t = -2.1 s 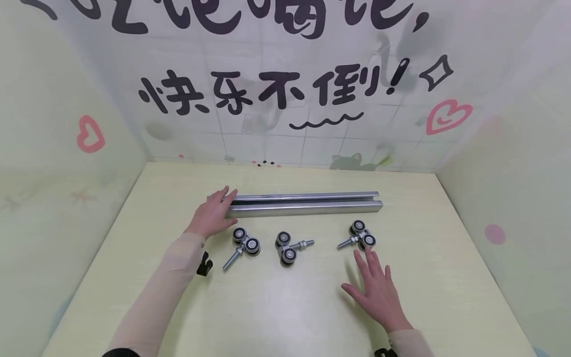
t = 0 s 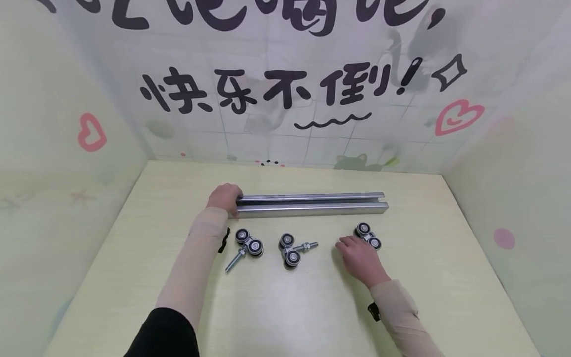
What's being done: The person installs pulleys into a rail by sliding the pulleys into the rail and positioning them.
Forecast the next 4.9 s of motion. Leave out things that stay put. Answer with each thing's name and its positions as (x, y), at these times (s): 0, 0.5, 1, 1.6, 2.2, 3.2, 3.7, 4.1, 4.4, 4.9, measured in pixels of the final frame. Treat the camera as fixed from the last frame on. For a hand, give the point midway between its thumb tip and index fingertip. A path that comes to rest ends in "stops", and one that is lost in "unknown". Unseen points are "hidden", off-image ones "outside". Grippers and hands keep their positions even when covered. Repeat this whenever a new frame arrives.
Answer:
right hand: (333, 248) (338, 249) (338, 248) (335, 247) (332, 248) (344, 238) (360, 233) stops

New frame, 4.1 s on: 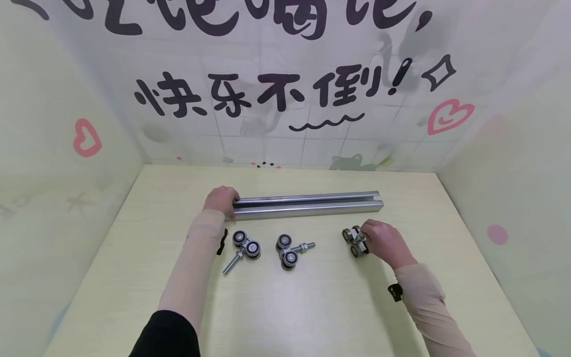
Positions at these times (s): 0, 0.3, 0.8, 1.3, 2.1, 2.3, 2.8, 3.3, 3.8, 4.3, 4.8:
metal four-wheel pulley with bolt: (356, 241) (357, 241) (359, 243) (363, 244) (365, 243) (365, 243) (365, 243) (371, 242) (389, 230) (401, 224) (403, 212)
right hand: (357, 233) (359, 234) (361, 234) (363, 233) (364, 235) (363, 235) (361, 236) (369, 232) (388, 221) (400, 216) (403, 205)

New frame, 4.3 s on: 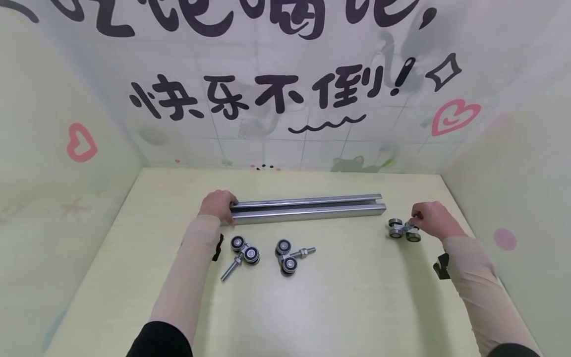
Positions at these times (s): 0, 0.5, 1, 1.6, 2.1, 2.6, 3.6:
metal four-wheel pulley with bolt: (404, 229) (406, 217) (401, 209) (393, 204) (388, 202) (378, 200) (362, 199)
right hand: (403, 220) (406, 209) (402, 202) (392, 196) (383, 194) (374, 194) (360, 193)

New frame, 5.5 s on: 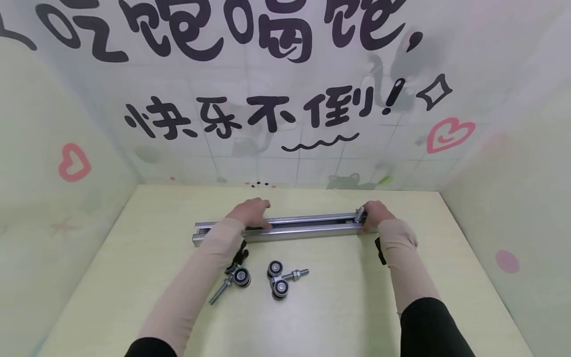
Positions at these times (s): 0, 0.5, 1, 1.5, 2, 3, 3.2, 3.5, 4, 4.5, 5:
left hand: (262, 219) (324, 222) (352, 211) (354, 219) (354, 215) (345, 212) (342, 212) (336, 213) (324, 214) (313, 215) (301, 216)

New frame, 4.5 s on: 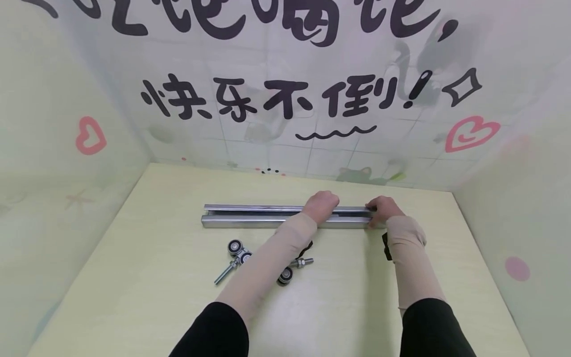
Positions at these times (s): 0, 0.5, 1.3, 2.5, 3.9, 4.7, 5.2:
metal four-wheel pulley with bolt: hidden hidden (301, 212) (273, 212) (229, 212) (218, 211) (219, 210)
left hand: (322, 206) (310, 206) (294, 207) (265, 209) (221, 208) (209, 208) (210, 206)

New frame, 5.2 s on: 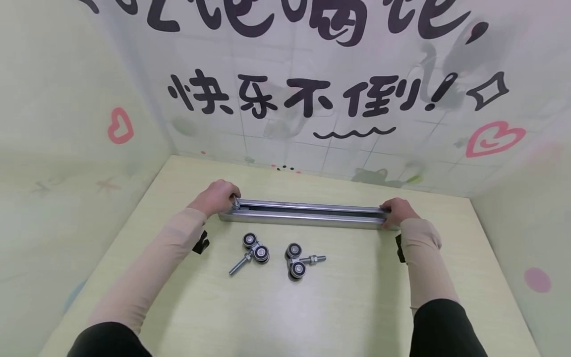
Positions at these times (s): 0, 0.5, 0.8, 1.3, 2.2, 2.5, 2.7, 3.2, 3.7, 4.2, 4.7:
left hand: (227, 199) (230, 205) (229, 213) stops
right hand: (373, 217) (373, 217) (373, 217) (373, 218) (334, 226) (318, 250) (316, 256) (311, 260) (313, 260) (320, 259) (320, 254)

